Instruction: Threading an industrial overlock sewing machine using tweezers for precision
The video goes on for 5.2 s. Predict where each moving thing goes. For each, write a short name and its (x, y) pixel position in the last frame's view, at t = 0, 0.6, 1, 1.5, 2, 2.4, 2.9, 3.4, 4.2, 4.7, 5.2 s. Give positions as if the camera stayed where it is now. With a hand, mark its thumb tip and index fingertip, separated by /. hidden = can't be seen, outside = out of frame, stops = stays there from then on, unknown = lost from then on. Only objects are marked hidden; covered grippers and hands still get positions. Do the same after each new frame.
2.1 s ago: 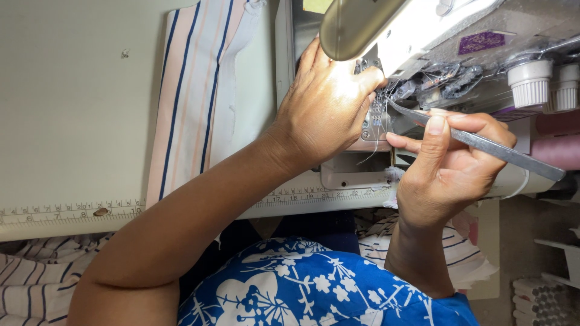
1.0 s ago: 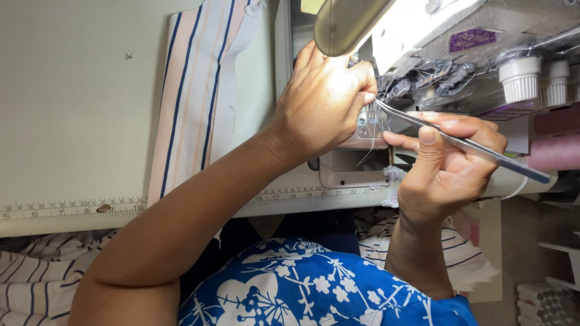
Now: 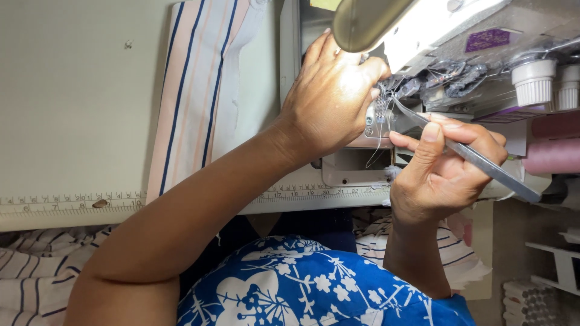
curved metal tweezers: (465, 151) (460, 145) (461, 145) (471, 140) (471, 140) (469, 141) (466, 149) (456, 151) (457, 152) (437, 159) (436, 157)
thin white thread: (381, 138) (378, 134) (378, 134) (381, 135) (390, 132) (395, 135) (392, 133) (390, 133) (388, 136) (395, 133) (395, 133)
left hand: (373, 94)/(382, 75) (375, 95)/(385, 83) (376, 94)/(385, 80) (374, 96)/(379, 85) (373, 94)/(379, 88) (378, 89)/(373, 86) (380, 93)/(379, 95) (381, 89)/(372, 93) (379, 90)/(373, 94) (373, 97)/(380, 83) (374, 95)/(384, 84)
right hand: (438, 125)/(455, 127) (433, 118)/(448, 119) (434, 117)/(449, 118) (441, 114)/(454, 116) (439, 116)/(454, 115) (438, 117)/(452, 116) (442, 130)/(452, 133) (433, 129)/(446, 137) (435, 128)/(446, 138) (421, 136)/(428, 138) (423, 133)/(433, 136)

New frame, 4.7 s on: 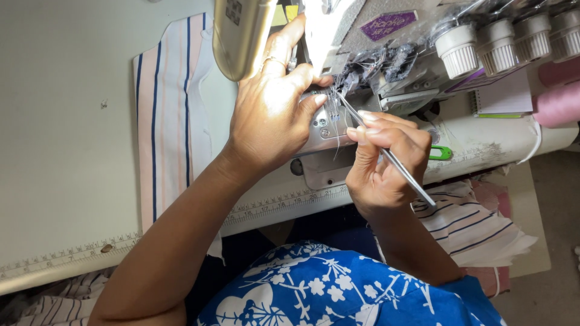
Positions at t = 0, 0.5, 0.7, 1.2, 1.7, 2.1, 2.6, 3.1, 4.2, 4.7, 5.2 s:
curved metal tweezers: (384, 149) (379, 148) (378, 147) (384, 151) (381, 148) (382, 145) (395, 137) (399, 134) (406, 137) (401, 134) (400, 133)
right hand: (364, 129)/(369, 131) (362, 127)/(370, 128) (361, 125)/(370, 127) (363, 127)/(373, 130) (362, 124)/(371, 125) (361, 122)/(368, 124) (370, 117)/(380, 118) (369, 117)/(382, 114) (378, 120)/(393, 119) (373, 113)/(386, 112) (372, 113)/(383, 111)

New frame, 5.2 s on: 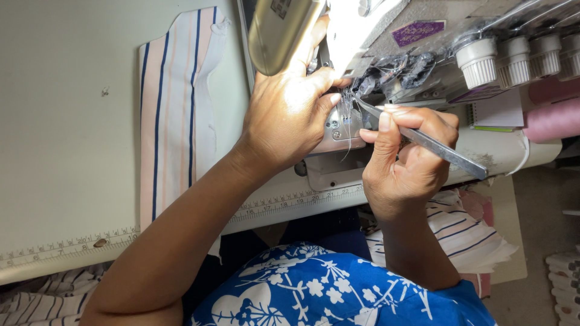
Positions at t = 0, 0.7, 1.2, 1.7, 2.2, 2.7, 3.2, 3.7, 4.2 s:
left hand: (335, 98)/(345, 84) (335, 100)/(345, 83) (334, 99)/(341, 85) (334, 99)/(340, 85) (335, 98)/(338, 84) (342, 95)/(336, 82) (343, 92)/(345, 75) (341, 94)/(343, 79) (348, 86)/(345, 69)

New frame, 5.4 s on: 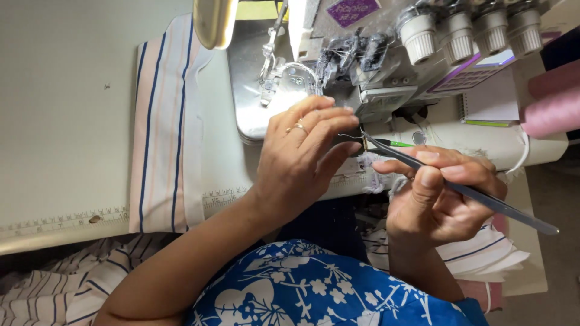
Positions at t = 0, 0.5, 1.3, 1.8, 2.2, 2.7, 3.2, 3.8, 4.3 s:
curved metal tweezers: (458, 187) (440, 136) (440, 132) (440, 132) (433, 130) (510, 147) (425, 168) (420, 163) (413, 161)
green thread snips: (388, 143) (388, 143) (385, 176) (395, 177) (405, 143) stops
thin white thread: (348, 137) (319, 153) (309, 143) (308, 145) (312, 139) (312, 136) (322, 138) stops
left hand: (361, 146)/(354, 125) (358, 201)/(351, 198) (348, 174)/(346, 175) (351, 178)/(350, 179) (350, 179)/(350, 176) (339, 174)/(349, 170) (334, 170)/(339, 167) (332, 169)/(337, 166) (330, 169)/(334, 164)
right hand: (438, 172)/(454, 170) (457, 137)/(435, 124) (386, 184)/(369, 176) (372, 179)/(373, 174) (445, 135)/(438, 117) (463, 155)/(481, 147) (391, 168)/(400, 160) (385, 165)/(395, 161) (379, 161)/(387, 157)

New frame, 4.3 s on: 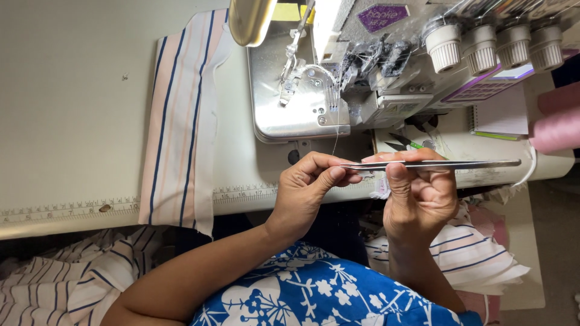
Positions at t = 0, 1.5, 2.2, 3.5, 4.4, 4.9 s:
curved metal tweezers: (431, 165) (438, 146) (378, 99) (374, 95) (376, 94) (374, 98)
thin white thread: (336, 138) (344, 141) (327, 120) stops
left hand: (342, 170)/(346, 166) (315, 124)/(316, 106) (309, 85)/(323, 72) (305, 85)/(314, 77) (308, 83)/(314, 77) (300, 88)/(324, 66)
right hand: (394, 165)/(402, 161) (399, 129)/(410, 127) (356, 86)/(366, 85) stops

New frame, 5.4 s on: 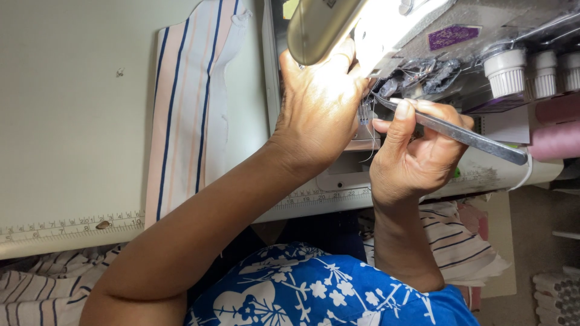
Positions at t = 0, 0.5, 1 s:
left hand: (350, 98)/(366, 88) (365, 77)/(379, 56) (357, 88)/(372, 68)

